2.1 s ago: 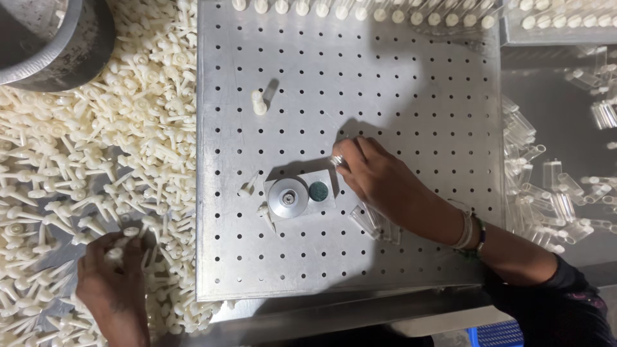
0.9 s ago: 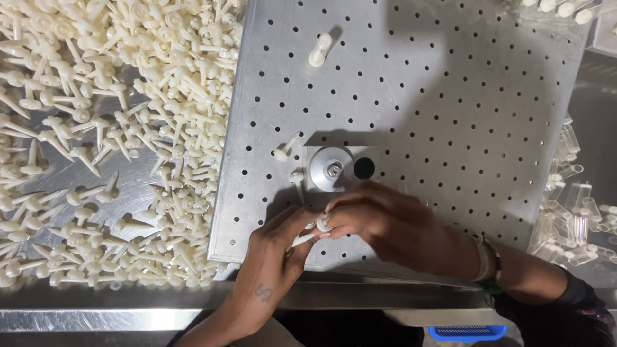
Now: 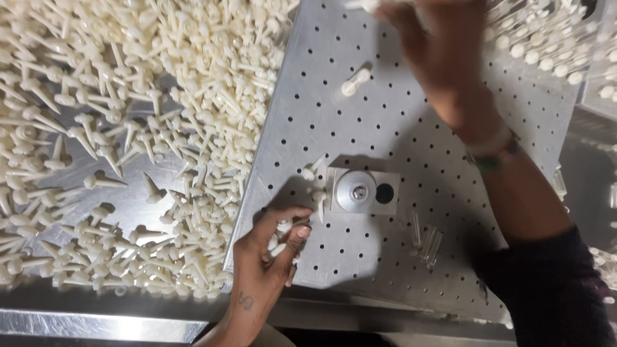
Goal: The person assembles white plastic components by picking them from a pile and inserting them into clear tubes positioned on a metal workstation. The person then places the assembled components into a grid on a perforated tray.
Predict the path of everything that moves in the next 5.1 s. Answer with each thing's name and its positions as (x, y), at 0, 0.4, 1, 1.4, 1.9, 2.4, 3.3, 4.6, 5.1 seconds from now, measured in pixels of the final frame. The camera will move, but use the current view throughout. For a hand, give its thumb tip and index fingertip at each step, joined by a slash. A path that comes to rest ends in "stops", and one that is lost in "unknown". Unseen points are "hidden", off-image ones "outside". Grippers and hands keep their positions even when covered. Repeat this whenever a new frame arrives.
handful of white plastic spikes: hidden hidden hidden hidden hidden (192, 175) (224, 177) (339, 256) (349, 266)
handful of clear plastic tubes: hidden hidden hidden hidden (585, 208) (571, 204) (532, 193) (508, 228) (508, 228)
clear plastic tube: hidden hidden hidden hidden hidden hidden hidden (410, 202) (390, 250)
left hand: (307, 230)/(309, 213) (307, 218)/(307, 202) (216, 184)/(204, 161) (242, 168)/(206, 128) (243, 153)/(224, 133) (183, 132)/(190, 127) (219, 142)/(223, 122) (357, 257)/(366, 244) (356, 269)/(371, 243)
right hand: (395, 9)/(393, 19) outside (543, 267)/(592, 252) (528, 227)/(565, 201) (531, 194)/(557, 177) (541, 203)/(570, 195) (447, 208)/(454, 182) (413, 226)/(414, 212) (410, 256)/(404, 254)

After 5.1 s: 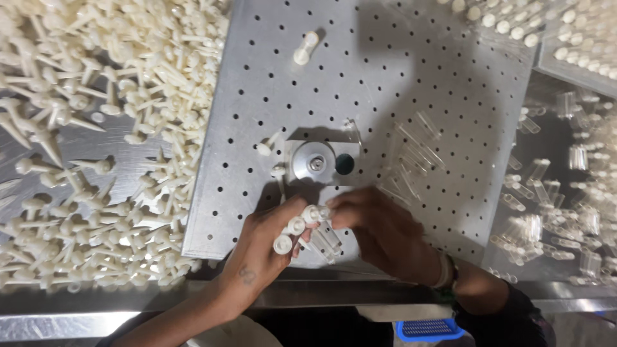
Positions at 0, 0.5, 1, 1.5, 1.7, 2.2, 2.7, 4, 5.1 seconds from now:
handful of white plastic spikes: (291, 233) (200, 217) (184, 194) (250, 207) (262, 208) (284, 231) (194, 222) (223, 189) (244, 207)
clear plastic tube: (326, 210) (537, 94) hidden hidden hidden hidden hidden hidden hidden
white plastic spike: (313, 213) (522, 87) (525, 73) (530, 55) (530, 55) (530, 55) (530, 55) (530, 55) hidden
clear plastic tube: hidden hidden hidden (374, 164) (345, 163) (321, 209) (521, 81) hidden hidden
white plastic spike: hidden hidden hidden (258, 183) (281, 196) (311, 212) (493, 69) (518, 47) hidden
clear plastic tube: hidden hidden hidden hidden hidden hidden hidden (414, 171) (423, 120)
white plastic spike: hidden hidden hidden hidden hidden hidden hidden (216, 153) (397, 114)
left hand: (299, 236)/(312, 208) (183, 163)/(197, 158) (194, 172)/(188, 138) (266, 194)/(275, 180) (285, 201)/(298, 190) (291, 248)/(316, 220) (190, 170)/(209, 168) (229, 165)/(250, 152) (264, 194)/(274, 179)
right hand: (347, 216)/(337, 211) (542, 101)/(532, 95) (513, 84)/(518, 65) (387, 170)/(384, 152) (351, 192)/(347, 171) (338, 227)/(333, 215) (510, 80)/(506, 78) (403, 171)/(405, 157) (430, 120)/(428, 117)

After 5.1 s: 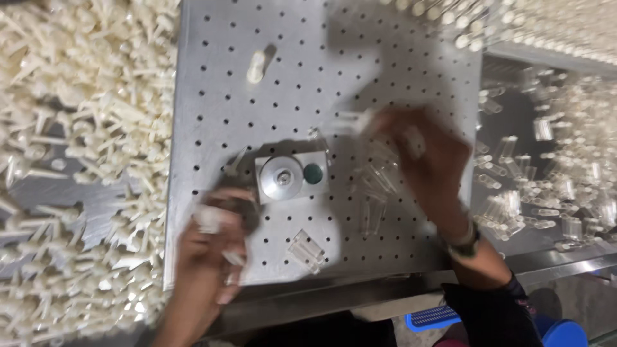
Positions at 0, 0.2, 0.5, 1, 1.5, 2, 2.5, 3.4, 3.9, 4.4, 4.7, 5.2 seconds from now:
clear plastic tube: (380, 123) (476, 56) (473, 39) hidden hidden hidden hidden hidden hidden hidden hidden hidden
white plastic spike: (355, 120) (457, 53) (457, 41) hidden hidden hidden hidden hidden hidden hidden hidden hidden
clear plastic tube: hidden hidden hidden (381, 146) (319, 176) (293, 223) (372, 114) hidden hidden hidden hidden hidden
white plastic spike: hidden hidden (145, 207) (175, 206) (269, 222) (287, 226) (347, 115) hidden hidden hidden hidden hidden
handful of white plastic spikes: hidden hidden hidden hidden hidden hidden hidden (103, 135) (86, 180) (272, 273) (287, 264) (294, 281)
clear plastic tube: hidden hidden hidden hidden hidden hidden hidden hidden (383, 154) (307, 172) (304, 227) (325, 223)
white plastic spike: hidden hidden hidden hidden hidden hidden hidden hidden hidden (278, 239) (299, 229) (310, 237)
left hand: (235, 215)/(244, 199) (130, 194)/(137, 174) (110, 197)/(119, 168) (143, 189)/(192, 185) (277, 230)/(285, 211) (284, 240)/(281, 227) (219, 201)/(219, 199) (115, 142)/(98, 131) (56, 170)/(71, 141) (260, 235)/(300, 247) (287, 226)/(311, 247) (296, 246)/(314, 253)
right hand: (387, 122)/(383, 121) (471, 46)/(470, 54) (477, 42)/(472, 40) (391, 151)/(381, 137) (333, 189)/(329, 177) (313, 225)/(311, 213) (382, 126)/(380, 116) (414, 83)/(416, 63) (375, 160)/(377, 142) (315, 197)/(308, 176) (324, 228)/(316, 222) (336, 225)/(331, 214)

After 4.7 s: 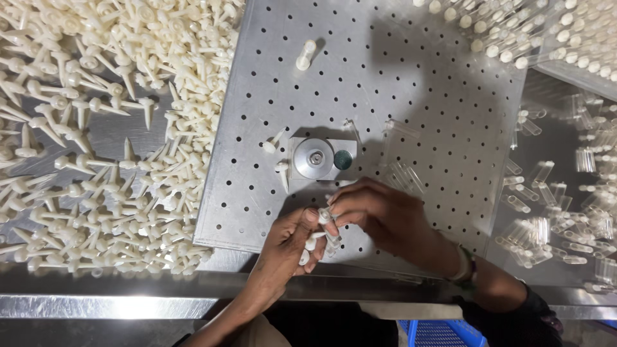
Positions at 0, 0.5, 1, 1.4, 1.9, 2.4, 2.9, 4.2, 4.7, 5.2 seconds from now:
handful of white plastic spikes: (308, 247) (314, 262) (302, 238) (297, 236) (296, 231) (307, 243) (298, 237) (293, 226) (302, 228) (292, 221)
clear plastic tube: (330, 210) (350, 210) hidden hidden hidden hidden hidden hidden hidden hidden
white plastic spike: (323, 216) (334, 222) (460, 41) hidden hidden hidden hidden hidden hidden hidden
clear plastic tube: (403, 129) (403, 129) (403, 129) (391, 122) (340, 157) (335, 221) (468, 33) hidden hidden hidden
white plastic spike: hidden hidden hidden hidden (315, 219) (330, 225) (450, 34) hidden hidden hidden
clear plastic tube: hidden hidden hidden hidden hidden hidden hidden (342, 173) (355, 187) hidden
white plastic spike: hidden hidden hidden hidden hidden hidden hidden (320, 219) (335, 199) (424, 29)
left hand: (313, 210)/(333, 235) (319, 229)/(335, 239) (308, 231)/(312, 214) (303, 219)/(317, 213) (320, 227)/(312, 209) (316, 235)/(318, 216) (325, 235)/(330, 224) (319, 226)/(318, 214) (322, 223)/(323, 209) (307, 218)/(316, 209)
right hand: (348, 214)/(342, 207) (360, 214)/(356, 202) (464, 33)/(459, 24) (396, 134)/(392, 109) (342, 182)/(340, 160) (342, 221)/(340, 212) (464, 37)/(460, 29) (350, 185)/(342, 175) (374, 178)/(367, 172) (430, 29)/(427, 16)

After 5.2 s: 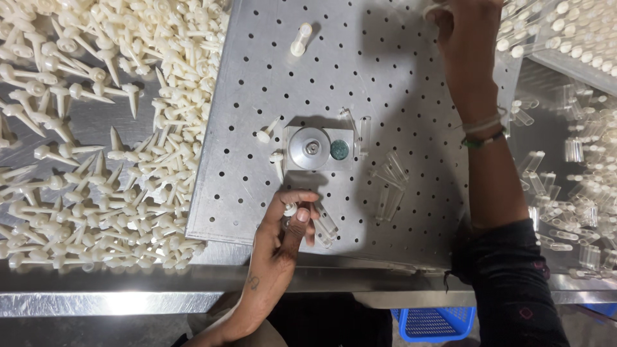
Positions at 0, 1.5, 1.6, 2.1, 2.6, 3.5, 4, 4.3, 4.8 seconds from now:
handful of white plastic spikes: (290, 211) hidden hidden (289, 222) (300, 225) (290, 227) (291, 227) (260, 223) hidden
clear plastic tube: hidden (325, 201) (336, 204) (451, 13) hidden hidden hidden hidden hidden
white plastic spike: hidden (321, 205) (325, 209) (431, 15) hidden hidden hidden hidden hidden
clear plastic tube: hidden hidden hidden hidden hidden (340, 146) (324, 202) (372, 131) hidden
white plastic spike: hidden hidden hidden hidden (308, 215) (319, 207) (318, 207) (353, 122) outside
left hand: (306, 209)/(315, 199) (319, 214)/(327, 201) (315, 220)/(323, 197) (314, 229)/(316, 205) (322, 223)/(332, 207) (321, 217)/(308, 200) (305, 224)/(317, 212) (287, 211)/(291, 194) (168, 185)/(144, 147)
right hand: (438, 11)/outside (337, 209)/(338, 199) (337, 209)/(337, 199) (442, 21)/(445, 11) (425, 4)/(424, 2) (343, 168)/(341, 149) (332, 205)/(333, 197) (376, 122)/(369, 131) outside

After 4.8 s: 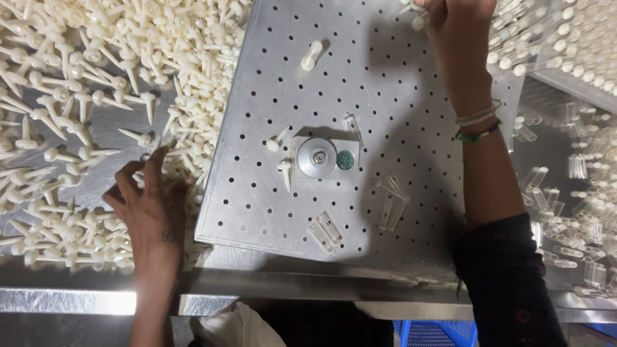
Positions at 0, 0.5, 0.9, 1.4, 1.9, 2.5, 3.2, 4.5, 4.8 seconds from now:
handful of white plastic spikes: hidden (165, 179) (160, 202) (266, 228) (296, 240) (232, 219) (182, 175) (296, 223) (303, 226)
clear plastic tube: (352, 127) (352, 127) (351, 128) (373, 154) (344, 174) (398, 71) hidden hidden hidden
white plastic spike: hidden hidden hidden (267, 208) (313, 213) (377, 70) hidden hidden hidden
clear plastic tube: hidden hidden hidden hidden hidden hidden hidden (347, 164) (327, 213)
left hand: (182, 193)/(162, 156) (158, 165)/(171, 164) (131, 171)/(140, 161) (271, 206)/(286, 207) (301, 206)/(312, 221) (246, 201)/(254, 198) (193, 185)/(181, 177) (302, 229)/(308, 221) (309, 231)/(321, 221)
right hand: outside/(429, 4) (414, 8)/(417, 18) (363, 125)/(356, 111) (378, 160)/(378, 151) (357, 178)/(355, 168) (404, 80)/(392, 77) unknown

